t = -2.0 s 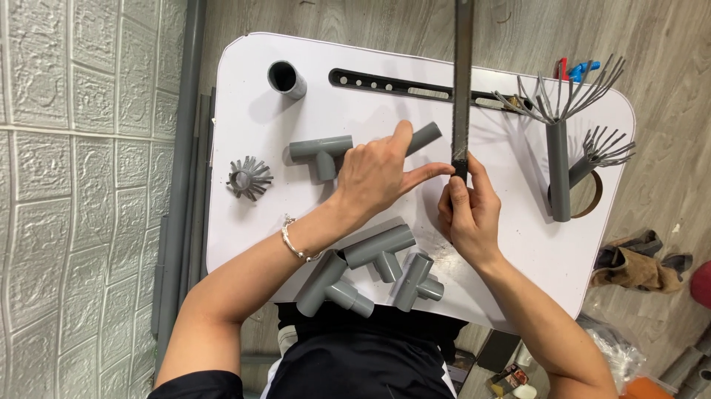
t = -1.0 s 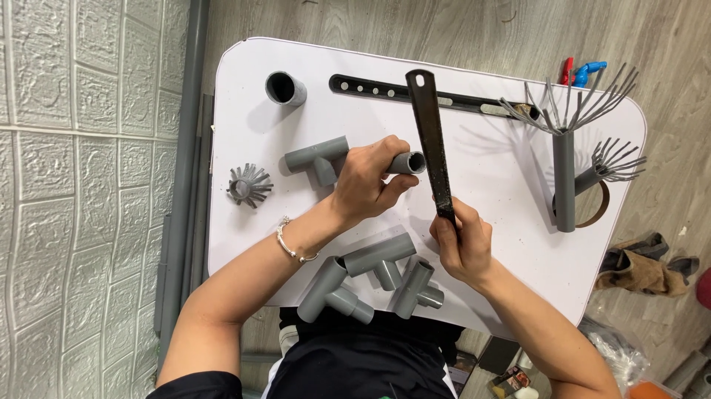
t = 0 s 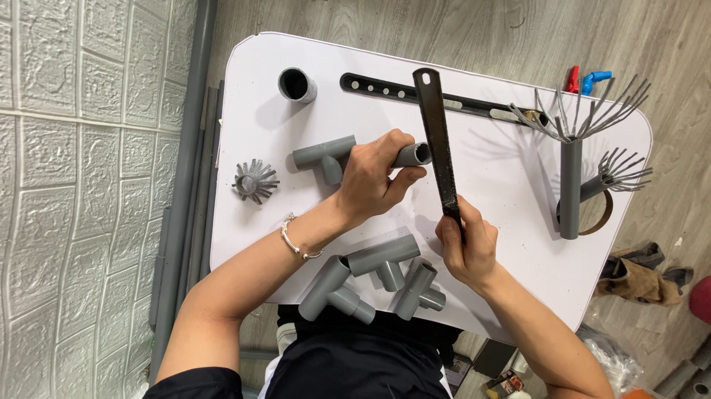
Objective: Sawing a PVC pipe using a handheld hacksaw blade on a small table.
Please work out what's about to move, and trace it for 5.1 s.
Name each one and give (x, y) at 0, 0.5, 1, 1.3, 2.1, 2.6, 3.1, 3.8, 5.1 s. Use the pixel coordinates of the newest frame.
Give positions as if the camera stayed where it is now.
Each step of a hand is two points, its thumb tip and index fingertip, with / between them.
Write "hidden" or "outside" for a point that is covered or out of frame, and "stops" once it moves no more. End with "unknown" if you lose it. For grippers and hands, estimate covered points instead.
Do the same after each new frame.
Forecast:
straight gray PVC pipe: (401, 157) (402, 159) (401, 161) (402, 158) (414, 124) (412, 124) (419, 135) (408, 153) (397, 126)
hacksaw blade with black handle: (440, 150) (441, 153) (442, 154) (442, 148) (454, 104) (452, 108) (457, 107) (541, 118) (413, 180)
left hand: (430, 170)/(416, 155) (431, 171)/(415, 156) (429, 173)/(416, 157) (431, 168)/(416, 153) (459, 176)/(415, 112) (456, 174)/(407, 120) (460, 186)/(412, 134) (446, 174)/(419, 153) (426, 124)/(408, 144)
right hand: (451, 217)/(446, 191) (452, 216)/(448, 190) (452, 219)/(448, 193) (452, 216)/(449, 188) (470, 186)/(457, 159) (467, 184)/(454, 159) (471, 179)/(458, 153) (509, 208)/(482, 176) unknown

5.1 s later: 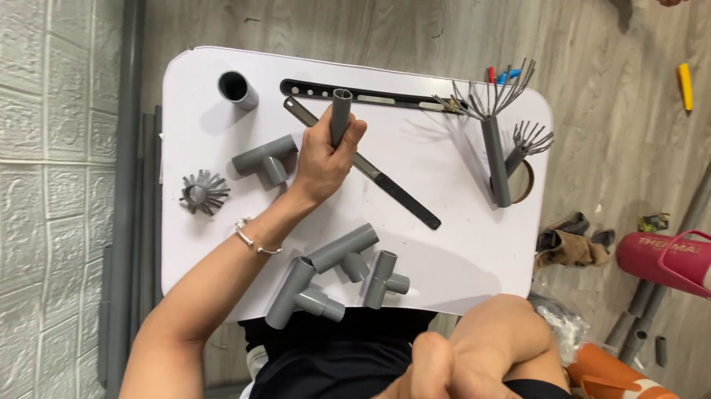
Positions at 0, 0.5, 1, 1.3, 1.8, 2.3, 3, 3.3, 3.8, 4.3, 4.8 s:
straight gray PVC pipe: (338, 124) (336, 126) (334, 128) (340, 131) (357, 159) (381, 187) outside outside (439, 54) (436, 38) (432, 27)
left hand: (363, 119)/(351, 140) (360, 123)/(349, 141) (359, 129)/(351, 142) (366, 130)/(360, 141) (396, 162)/(380, 154) (384, 153)/(421, 160) outside/(401, 25) outside (417, 40)/(425, 28) (415, 42)/(420, 28) (413, 33)/(417, 14)

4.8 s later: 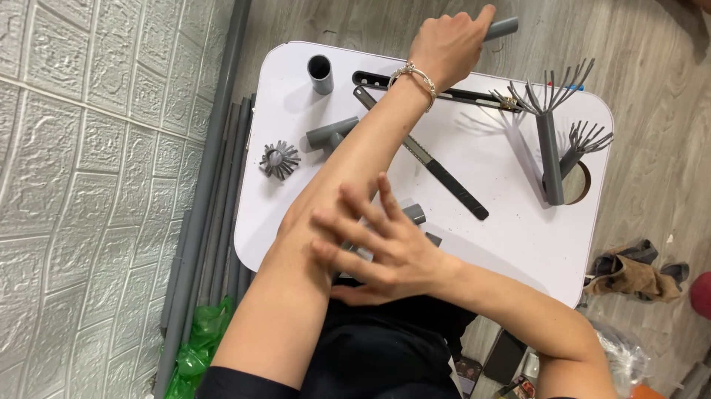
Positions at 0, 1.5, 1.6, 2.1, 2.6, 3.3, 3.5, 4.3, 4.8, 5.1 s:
straight gray PVC pipe: (489, 32) (409, 98) (407, 99) (418, 108) (418, 105) (417, 109) (418, 112) (428, 114) (430, 115) (433, 118)
hacksaw blade with black handle: (421, 153) (442, 146) (454, 127) (448, 78) (444, 82) (441, 85) (443, 87) (458, 81) (461, 80) (468, 83)
left hand: (471, 38)/(476, 20) (401, 85)/(426, 104) (401, 87)/(424, 106) (411, 94)/(431, 106) (421, 102)/(427, 109) (426, 105)/(427, 111) (434, 111)/(428, 110) (436, 111)/(434, 117) (438, 110)/(436, 118) (442, 114)/(437, 124)
right hand: (327, 276)/(312, 238) (479, 190)/(485, 182) (490, 180)/(494, 173) (464, 164)/(463, 129) (459, 171)/(463, 128) (453, 175)/(459, 133) (445, 177)/(454, 136) (449, 160)/(464, 121) stops

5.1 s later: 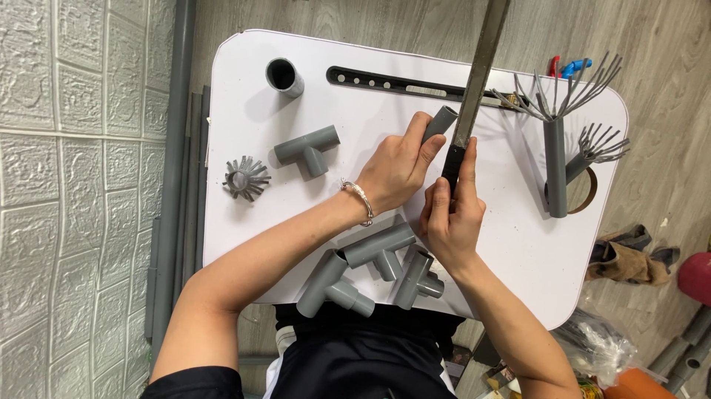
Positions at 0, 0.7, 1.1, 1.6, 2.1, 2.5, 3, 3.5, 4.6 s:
straight gray PVC pipe: (430, 134) (412, 122) (398, 131) (398, 131) (417, 133) (427, 152) (396, 130) (394, 127) (423, 146)
hacksaw blade with black handle: (473, 94) (453, 96) (426, 120) (426, 123) (448, 104) (505, 87) (428, 122) (425, 128) (505, 97)
left hand: (441, 134)/(435, 139) (414, 116)/(423, 124) (393, 110)/(413, 115) (394, 111)/(412, 116) (426, 135)/(428, 132) (436, 152)/(437, 152) (392, 120)/(408, 126) (391, 118)/(406, 123) (428, 142)/(432, 143)
right hand: (446, 180)/(471, 138) (450, 189)/(464, 146) (444, 209)/(448, 167) (445, 210)/(447, 167) (455, 197)/(465, 152) (482, 188)/(501, 143) (453, 210)/(456, 167) (450, 210)/(449, 167) (488, 198)/(504, 152)

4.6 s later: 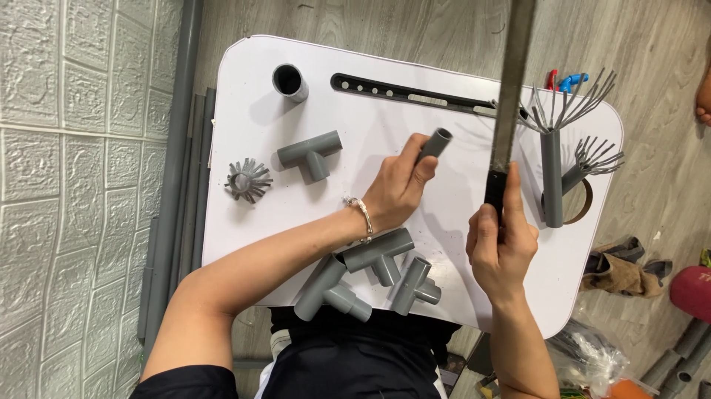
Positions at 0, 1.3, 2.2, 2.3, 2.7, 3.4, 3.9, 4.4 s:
straight gray PVC pipe: (427, 155) (400, 146) (410, 138) (421, 142) (444, 171) (391, 133) (393, 130) (393, 124)
hacksaw blade with black handle: (508, 111) (430, 143) (445, 137) (453, 130) (478, 116) (434, 138) stops
left hand: (431, 152)/(435, 153) (393, 127)/(413, 132) (410, 133)/(419, 138) (425, 145)/(430, 145) (452, 173)/(451, 170) (389, 122)/(405, 126) stops
right hand: (489, 208)/(506, 164) (453, 225)/(453, 182) (465, 223)/(463, 179) (471, 220)/(471, 174) (483, 210)/(489, 164) (463, 223)/(462, 180) (459, 224)/(455, 181) (455, 228)/(457, 183)

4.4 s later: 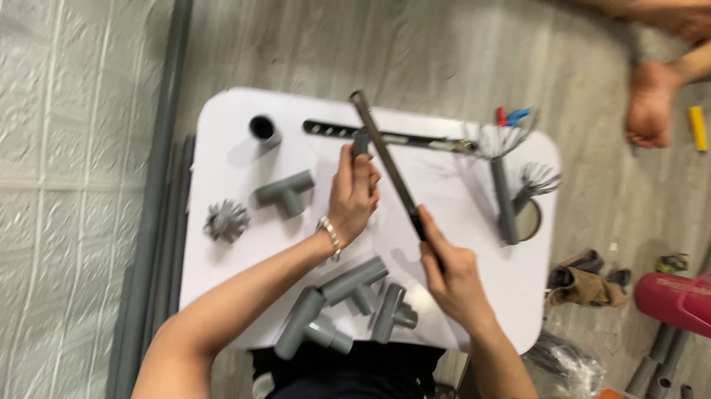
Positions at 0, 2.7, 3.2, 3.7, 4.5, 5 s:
straight gray PVC pipe: (360, 161) (380, 200) (380, 192) stops
hacksaw blade with black handle: (393, 173) (410, 176) (410, 172) (412, 172) (409, 163) (411, 155)
small white earbud: hidden hidden (541, 265) (511, 275) (518, 283) (518, 283)
left hand: (359, 157)/(371, 161) (411, 199)/(404, 195) (407, 200)/(402, 192) (410, 201)/(406, 193) (408, 195)/(401, 186) (388, 169)/(406, 174)

